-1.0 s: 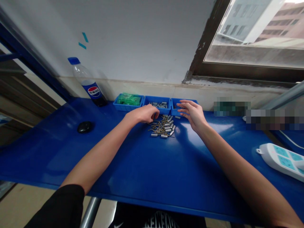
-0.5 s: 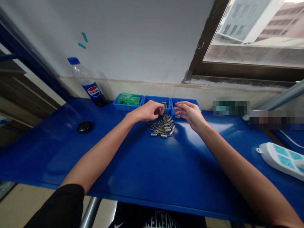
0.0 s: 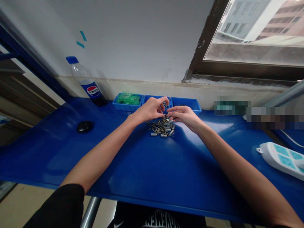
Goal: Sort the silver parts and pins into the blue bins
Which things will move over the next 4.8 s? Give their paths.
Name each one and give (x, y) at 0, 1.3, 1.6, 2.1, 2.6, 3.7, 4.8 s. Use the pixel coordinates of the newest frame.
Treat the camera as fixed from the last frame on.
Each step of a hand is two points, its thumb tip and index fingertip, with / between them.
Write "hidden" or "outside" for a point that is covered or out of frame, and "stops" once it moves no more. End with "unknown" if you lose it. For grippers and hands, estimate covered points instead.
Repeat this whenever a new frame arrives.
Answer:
thin metal pin: hidden (164, 116) (166, 114) (168, 111) hidden hidden hidden
left hand: (166, 116)/(168, 107) (161, 116)/(164, 117) (165, 115)/(164, 115) (162, 117)/(162, 116) (151, 122)/(157, 123) (164, 117)/(166, 117) (151, 124)/(157, 123)
right hand: (169, 113)/(168, 112) (177, 106)/(176, 105) (171, 110)/(170, 110) (171, 111)/(172, 109) (181, 105)/(182, 101) (169, 117)/(169, 115) (178, 112)/(179, 105)

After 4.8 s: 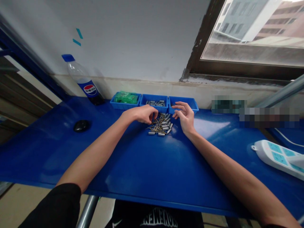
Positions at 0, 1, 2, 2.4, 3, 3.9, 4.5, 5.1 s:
thin metal pin: hidden hidden hidden hidden (158, 114) (165, 112) hidden hidden
left hand: (149, 123)/(154, 122) (165, 113)/(162, 111) (148, 122)/(153, 120) (147, 121)/(153, 121) (156, 115)/(160, 115) (165, 111)/(159, 117) (147, 125)/(152, 124) (158, 115)/(159, 115)
right hand: (175, 111)/(176, 104) (165, 116)/(166, 113) (174, 109)/(174, 106) (174, 109)/(173, 107) (173, 111)/(172, 109) (167, 115)/(167, 113) (173, 109)/(175, 105) (169, 112)/(170, 108)

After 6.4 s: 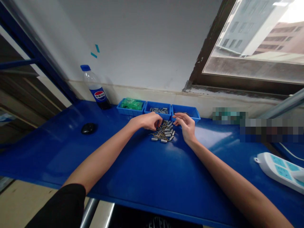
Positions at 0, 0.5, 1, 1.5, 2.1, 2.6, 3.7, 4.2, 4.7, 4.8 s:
thin metal pin: hidden hidden hidden hidden hidden (160, 124) (168, 120) hidden hidden hidden
left hand: (153, 130)/(158, 128) (154, 130)/(159, 130) (155, 126)/(160, 125) (160, 121)/(162, 122) (155, 128)/(159, 128) (158, 126)/(160, 124) (166, 121)/(166, 119) (158, 128)/(161, 127) (156, 124)/(162, 124) (157, 122)/(163, 121)
right hand: (176, 118)/(175, 115) (176, 118)/(175, 116) (176, 118)/(174, 117) (173, 119)/(172, 118) (174, 119)/(172, 118) (173, 119)/(171, 119) (170, 122)/(170, 120) (176, 116)/(178, 112) (176, 117)/(176, 115) (175, 117)/(176, 115)

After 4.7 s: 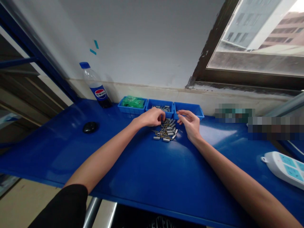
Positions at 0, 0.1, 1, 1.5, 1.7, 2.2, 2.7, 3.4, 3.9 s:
thin metal pin: hidden hidden (169, 117) (171, 118) (179, 109) hidden hidden hidden hidden
left hand: (159, 123)/(164, 122) (160, 121)/(166, 120) (169, 117)/(170, 114) (168, 118)/(171, 115) (163, 119)/(167, 119) (158, 124)/(164, 123) (167, 119)/(168, 118) (164, 126)/(166, 123) (160, 125)/(164, 124)
right hand: (179, 115)/(179, 112) (178, 115)/(179, 113) (172, 120)/(171, 117) (174, 119)/(174, 117) (181, 114)/(182, 111) (182, 115)/(183, 111) (176, 118)/(175, 115) (181, 115)/(181, 110) (182, 116)/(181, 112)

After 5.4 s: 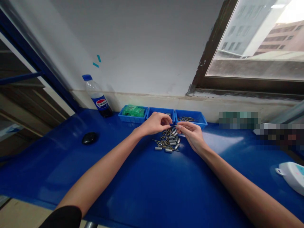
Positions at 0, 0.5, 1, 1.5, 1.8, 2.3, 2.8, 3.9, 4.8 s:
thin metal pin: hidden hidden (167, 128) (173, 129) (176, 124) hidden hidden hidden hidden
left hand: (170, 127)/(172, 126) (160, 133)/(164, 133) (164, 129)/(168, 128) (173, 131)/(172, 127) (166, 134)/(167, 129) (153, 140)/(159, 139) (154, 137)/(163, 136) (175, 131)/(171, 130) (155, 135)/(162, 133)
right hand: (178, 126)/(178, 124) (181, 124)/(180, 123) (180, 125)/(179, 123) (174, 130)/(173, 128) (178, 125)/(178, 123) (182, 122)/(183, 118) (181, 123)/(182, 120) (176, 129)/(175, 128) (181, 123)/(180, 121)

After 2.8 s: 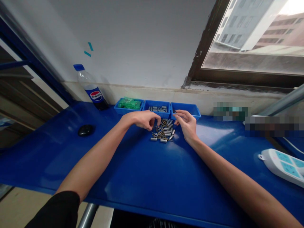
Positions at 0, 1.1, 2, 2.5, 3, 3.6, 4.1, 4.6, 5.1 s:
left hand: (149, 129)/(158, 128) (170, 122)/(166, 122) (150, 128)/(157, 125) (161, 119)/(171, 110) (163, 121)/(168, 114) (155, 126)/(161, 124) (159, 120)/(166, 116) (164, 120)/(170, 114) (160, 125)/(165, 124)
right hand: (175, 115)/(176, 113) (170, 121)/(169, 120) (175, 115)/(174, 114) (171, 118)/(171, 114) (170, 119)/(170, 118) (176, 114)/(177, 112) (173, 117)/(172, 114) (169, 121)/(168, 119) (178, 115)/(181, 108)

